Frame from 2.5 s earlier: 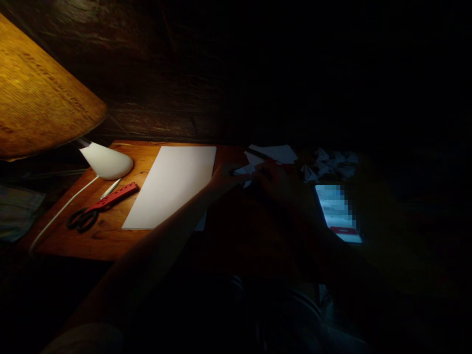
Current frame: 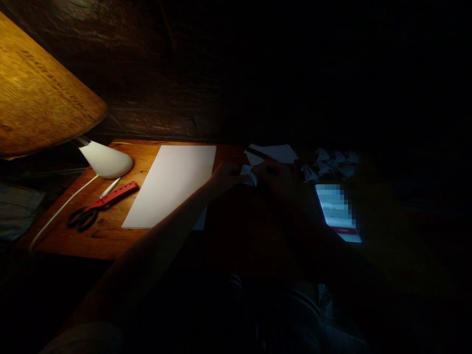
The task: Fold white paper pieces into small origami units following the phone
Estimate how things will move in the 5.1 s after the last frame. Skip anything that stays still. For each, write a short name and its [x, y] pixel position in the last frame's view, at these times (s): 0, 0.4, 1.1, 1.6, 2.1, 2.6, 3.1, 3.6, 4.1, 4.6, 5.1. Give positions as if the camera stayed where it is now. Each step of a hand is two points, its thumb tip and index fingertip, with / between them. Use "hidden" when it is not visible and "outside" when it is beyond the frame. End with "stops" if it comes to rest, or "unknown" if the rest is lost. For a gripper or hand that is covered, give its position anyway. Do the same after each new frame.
small folded white paper piece: [249, 175] [250, 177] [240, 166] [241, 167] [242, 167] [242, 167] [244, 168] [243, 168] [243, 169] [246, 171] [248, 173]
left hand: [251, 178]/[247, 179] [253, 182]/[246, 184] [241, 167]/[242, 165] [243, 168]/[243, 165] [244, 168]/[245, 166] [244, 168]/[245, 165] [247, 169]/[246, 168] [249, 168]/[246, 170] [250, 171]/[248, 171] [254, 173]/[249, 175] [254, 173]/[249, 177]
right hand: [254, 168]/[257, 174] [253, 169]/[256, 175] [248, 177]/[250, 168] [250, 176]/[250, 168] [251, 176]/[253, 169] [252, 178]/[253, 168] [253, 177]/[250, 169] [252, 173]/[249, 170] [254, 169]/[254, 172] [256, 166]/[255, 169] [258, 165]/[257, 168]

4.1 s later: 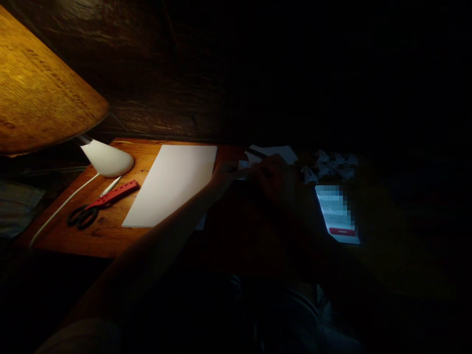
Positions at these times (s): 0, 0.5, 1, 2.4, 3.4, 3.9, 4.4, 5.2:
small folded white paper piece: [243, 169] [246, 171] [248, 173] [249, 175] [251, 178] [248, 178] [248, 178] [246, 174]
left hand: [250, 172]/[248, 172] [254, 174]/[249, 176] [254, 174]/[249, 178] [252, 174]/[247, 181] [260, 181]/[253, 182] [255, 179]/[248, 181] [258, 179]/[250, 182] [252, 174]/[249, 177]

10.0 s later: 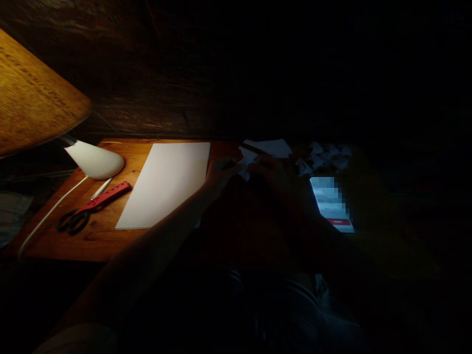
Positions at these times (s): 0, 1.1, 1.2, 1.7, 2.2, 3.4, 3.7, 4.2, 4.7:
left hand: [244, 165]/[239, 168] [241, 162]/[238, 159] [239, 159]/[236, 157] [241, 171]/[246, 163] [246, 168]/[244, 165] [248, 171]/[243, 174] [247, 172]/[244, 172] [245, 167]/[242, 166] [245, 167]/[243, 171]
right hand: [248, 165]/[255, 171] [248, 165]/[250, 163] [248, 166]/[249, 164] [248, 168]/[252, 158] [248, 169]/[249, 167] [245, 174]/[246, 175] [247, 173]/[247, 169] [245, 170]/[247, 172] [239, 168]/[248, 175]

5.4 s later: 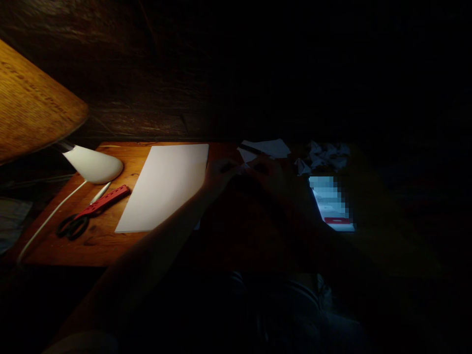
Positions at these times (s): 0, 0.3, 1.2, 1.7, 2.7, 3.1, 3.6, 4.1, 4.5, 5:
left hand: [242, 168]/[240, 170] [242, 164]/[240, 167] [242, 163]/[241, 160] [240, 162]/[239, 159] [240, 167]/[238, 167] [243, 169]/[239, 161] [243, 169]/[243, 166] [242, 172]/[242, 168] [241, 171]/[242, 169] [239, 170]/[243, 164]
right hand: [244, 167]/[249, 171] [246, 165]/[249, 167] [250, 158]/[247, 161] [246, 164]/[247, 165] [247, 166]/[250, 164] [246, 166]/[251, 167] [245, 165]/[250, 167] [247, 170]/[248, 170] [247, 173]/[248, 172] [247, 168]/[252, 169]

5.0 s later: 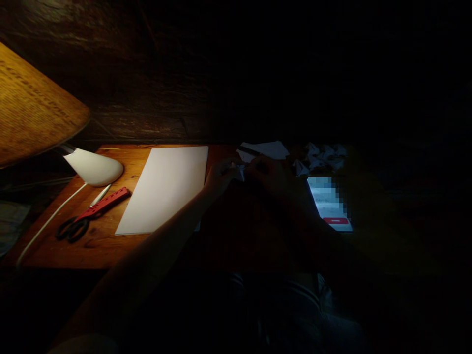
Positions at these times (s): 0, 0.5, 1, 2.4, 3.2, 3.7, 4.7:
right hand: [246, 169]/[251, 170] [245, 170]/[248, 170] [244, 173]/[245, 173] [243, 176]/[244, 179] [244, 177]/[246, 180] [244, 176]/[245, 180] [244, 175]/[247, 173]

